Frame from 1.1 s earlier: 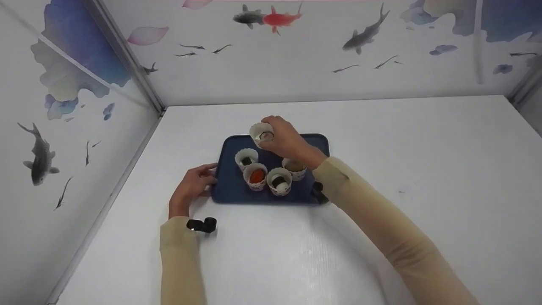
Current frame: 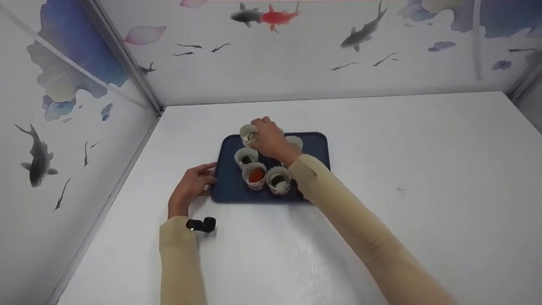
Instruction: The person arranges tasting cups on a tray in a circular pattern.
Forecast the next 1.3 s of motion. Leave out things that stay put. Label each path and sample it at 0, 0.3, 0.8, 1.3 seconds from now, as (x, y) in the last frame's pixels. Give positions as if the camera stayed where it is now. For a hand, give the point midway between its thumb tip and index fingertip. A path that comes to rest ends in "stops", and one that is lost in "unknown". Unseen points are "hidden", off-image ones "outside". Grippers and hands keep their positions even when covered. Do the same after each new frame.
right hand: (255, 135) (258, 138) (261, 139) (262, 146)

